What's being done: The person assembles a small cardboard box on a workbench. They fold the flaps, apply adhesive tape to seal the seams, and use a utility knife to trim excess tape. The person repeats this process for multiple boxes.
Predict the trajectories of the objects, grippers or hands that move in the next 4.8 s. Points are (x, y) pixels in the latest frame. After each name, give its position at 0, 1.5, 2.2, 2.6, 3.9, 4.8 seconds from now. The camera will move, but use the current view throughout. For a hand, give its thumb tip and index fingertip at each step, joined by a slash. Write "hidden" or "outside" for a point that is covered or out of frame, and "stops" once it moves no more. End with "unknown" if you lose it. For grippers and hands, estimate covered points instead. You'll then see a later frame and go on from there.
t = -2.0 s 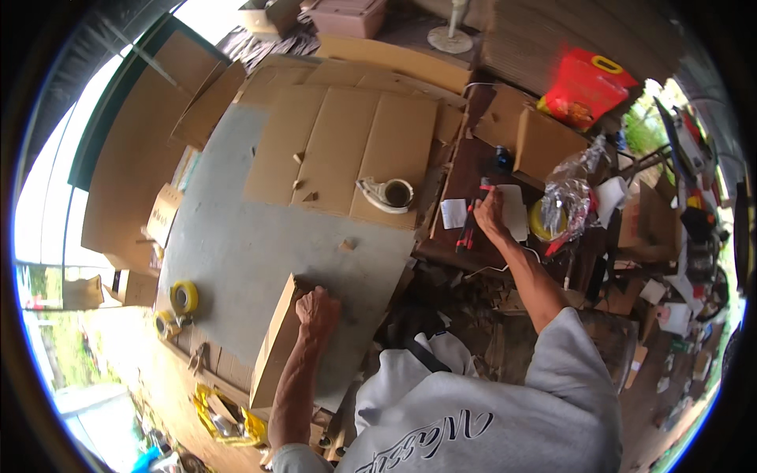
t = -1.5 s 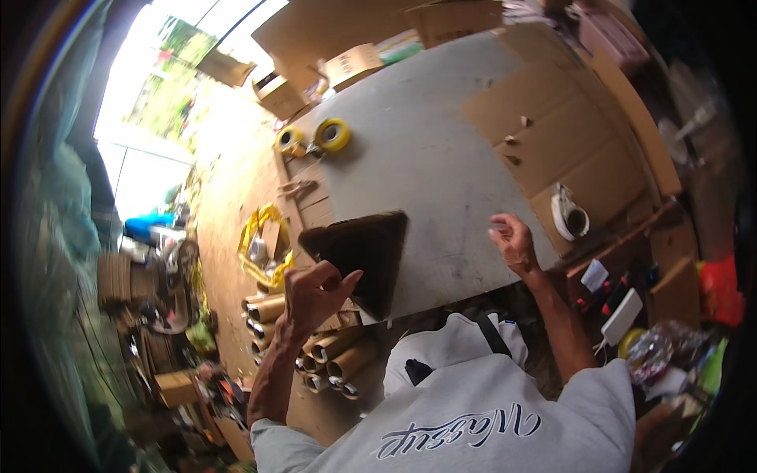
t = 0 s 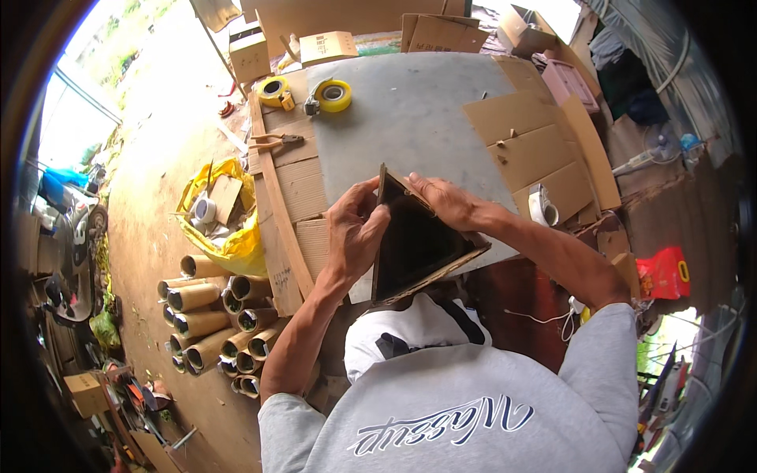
triangular cardboard box: (420, 242) (417, 243) (432, 237) (434, 238) (438, 229) (416, 232)
left hand: (379, 208)/(380, 185) (372, 182)/(381, 175) (416, 157)/(418, 174) (420, 154)/(419, 177) (454, 155)/(449, 162) (365, 166)/(355, 200)
right hand: (410, 174)/(405, 201) (386, 186)/(379, 179) (430, 178)/(415, 145) (462, 228)/(439, 198) (442, 274)/(451, 217) (442, 267)/(441, 207)

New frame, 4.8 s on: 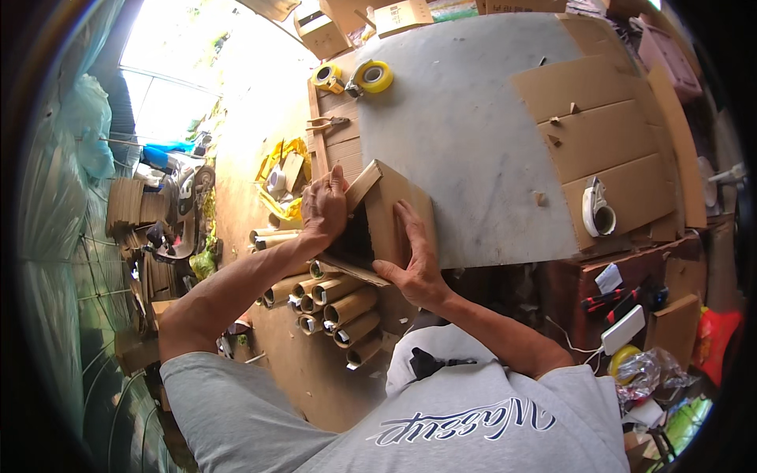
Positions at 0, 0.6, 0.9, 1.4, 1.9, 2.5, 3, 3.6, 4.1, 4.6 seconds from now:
red and black utility knife: (623, 306) (623, 306) (628, 297) (496, 195) (397, 164) (400, 167) (409, 174) (438, 197) (408, 185) (410, 185)
left hand: (338, 163)/(344, 188) (336, 156)/(334, 176) (342, 169)/(340, 169) (371, 166)/(364, 189) (374, 170)/(361, 197) (377, 171)/(363, 202) (377, 170)/(358, 201) (384, 168)/(373, 194) (392, 173)/(386, 193) (390, 172)/(391, 191)
right hand: (377, 264)/(400, 204) (601, 282)/(609, 279) (624, 291)/(630, 291) (508, 180)/(500, 190) (395, 151)/(409, 179) (401, 159)/(414, 185) (406, 165)/(424, 189) (436, 209)/(442, 193) (419, 200)/(417, 177) (422, 200)/(415, 173)

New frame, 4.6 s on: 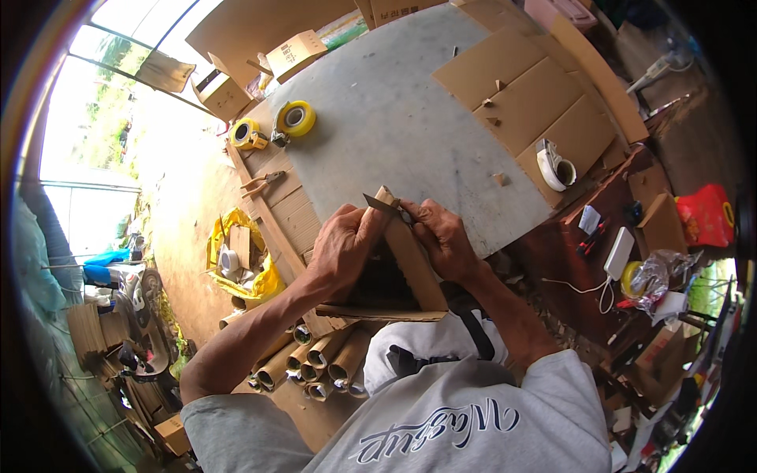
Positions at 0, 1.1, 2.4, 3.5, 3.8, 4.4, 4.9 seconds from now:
red and black utility knife: (402, 214) (407, 220) (502, 203) (507, 193) stops
white tape dispenser: (556, 167) (556, 167) (556, 167) (556, 167) (556, 167) (552, 166) (536, 177)
left hand: (379, 209)/(377, 229) (376, 212)/(369, 236) (364, 218)/(358, 242) (348, 218)/(338, 233) (347, 219)/(335, 241) (367, 214)/(355, 233) (392, 216)/(382, 223)
right hand: (417, 225)/(401, 201) (423, 225)/(407, 204) (489, 186)/(498, 179) (583, 241)/(595, 239) (580, 240)/(596, 238) (531, 178)/(543, 175) (527, 197)/(523, 180)

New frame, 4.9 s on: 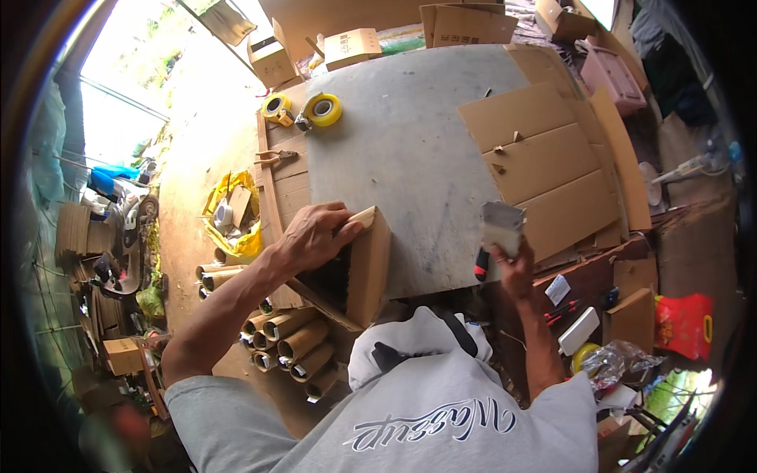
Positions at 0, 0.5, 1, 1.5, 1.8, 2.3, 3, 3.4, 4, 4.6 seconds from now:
triangular cardboard box: (349, 270) (347, 274) (345, 280) (336, 266) (336, 266) (344, 271) (310, 267) (330, 282) (332, 281) (346, 275)
white tape dispenser: (503, 231) (422, 226) (395, 228) (368, 239) (364, 243) (372, 257) (383, 270) (396, 290) (397, 286) (419, 325)
left hand: (356, 223)/(349, 226) (354, 235)/(377, 219) (352, 230)/(356, 226) (333, 176)/(331, 183) (334, 186)/(332, 195) (362, 232)/(353, 237) (368, 297)/(326, 227) (365, 296)/(332, 233) (376, 262)/(348, 211) (375, 266)/(370, 216)
right hand: (492, 246)/(496, 230) (431, 255)/(429, 227) (406, 261)/(414, 232) (404, 258)/(405, 264) (402, 251)/(404, 274) (411, 259)/(412, 286) (406, 255)/(404, 274) (405, 269)/(402, 289) (402, 256)/(400, 272) (436, 301)/(420, 315)

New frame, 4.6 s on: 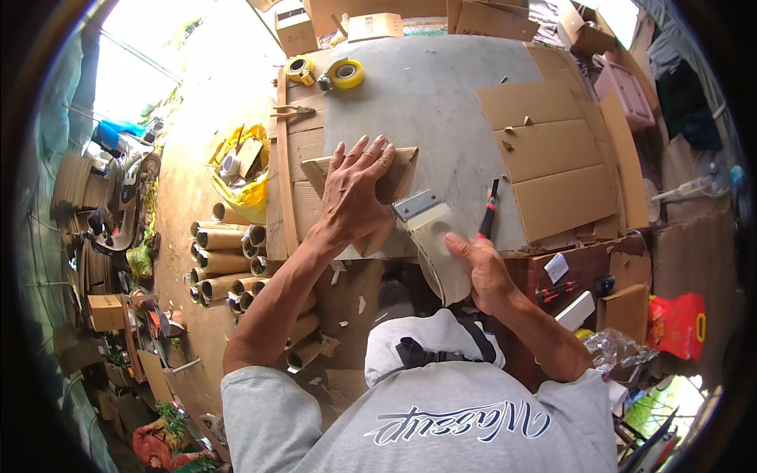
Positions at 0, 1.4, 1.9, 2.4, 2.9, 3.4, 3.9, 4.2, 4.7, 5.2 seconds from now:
triangular cardboard box: (364, 195) (379, 199) (370, 198) (368, 194) (372, 192) (362, 179) stops
white tape dispenser: (435, 246) (405, 244) (431, 245) (423, 264) (476, 279) (495, 224) (438, 192) (417, 144) (425, 152) (429, 170)
left hand: (391, 199)/(393, 147) (397, 196)/(395, 151) (394, 194)/(393, 144) (390, 178)/(389, 147) (414, 177)/(413, 161) (398, 250)/(415, 235) (412, 142)/(415, 144) (359, 80)/(357, 87) (356, 103)/(352, 113) (370, 134)/(365, 144)
right hand: (451, 231)/(431, 249) (419, 235)/(402, 246) (436, 229)/(419, 247) (413, 261)/(422, 262) (487, 267)/(474, 276) (508, 234)/(499, 235) (443, 204)/(467, 202) (425, 130)/(429, 161) (429, 124)/(435, 172) (432, 143)/(436, 187)

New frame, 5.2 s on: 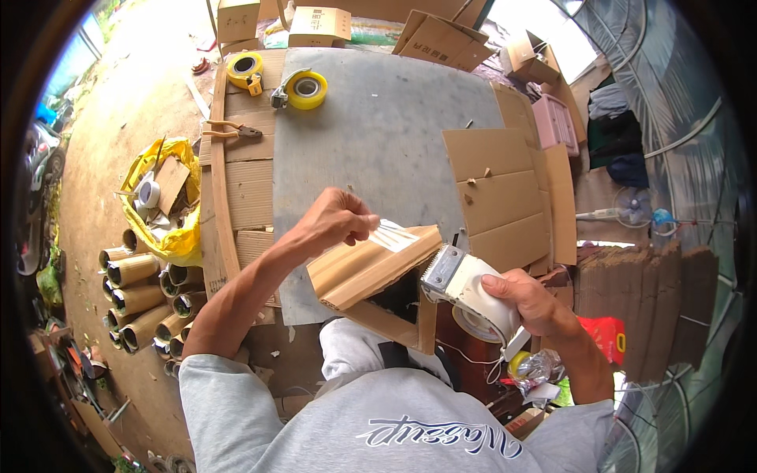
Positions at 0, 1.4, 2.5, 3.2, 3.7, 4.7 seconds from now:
triangular cardboard box: (378, 284) (377, 288) (389, 288) (378, 282) (385, 286) (397, 285)
white tape dispenser: (473, 296) (445, 288) (415, 327) (423, 323) (395, 333) (483, 300)
left hand: (379, 219)/(370, 229) (414, 300)/(388, 243) (398, 304)/(407, 239) (400, 277)/(398, 234) (391, 283)/(428, 242) (490, 304)/(489, 271)
right hand: (487, 277)/(471, 305) (462, 273)/(441, 291) (433, 313)/(409, 325) (429, 309)/(411, 319) (391, 329)/(394, 328) (495, 319)/(499, 299)

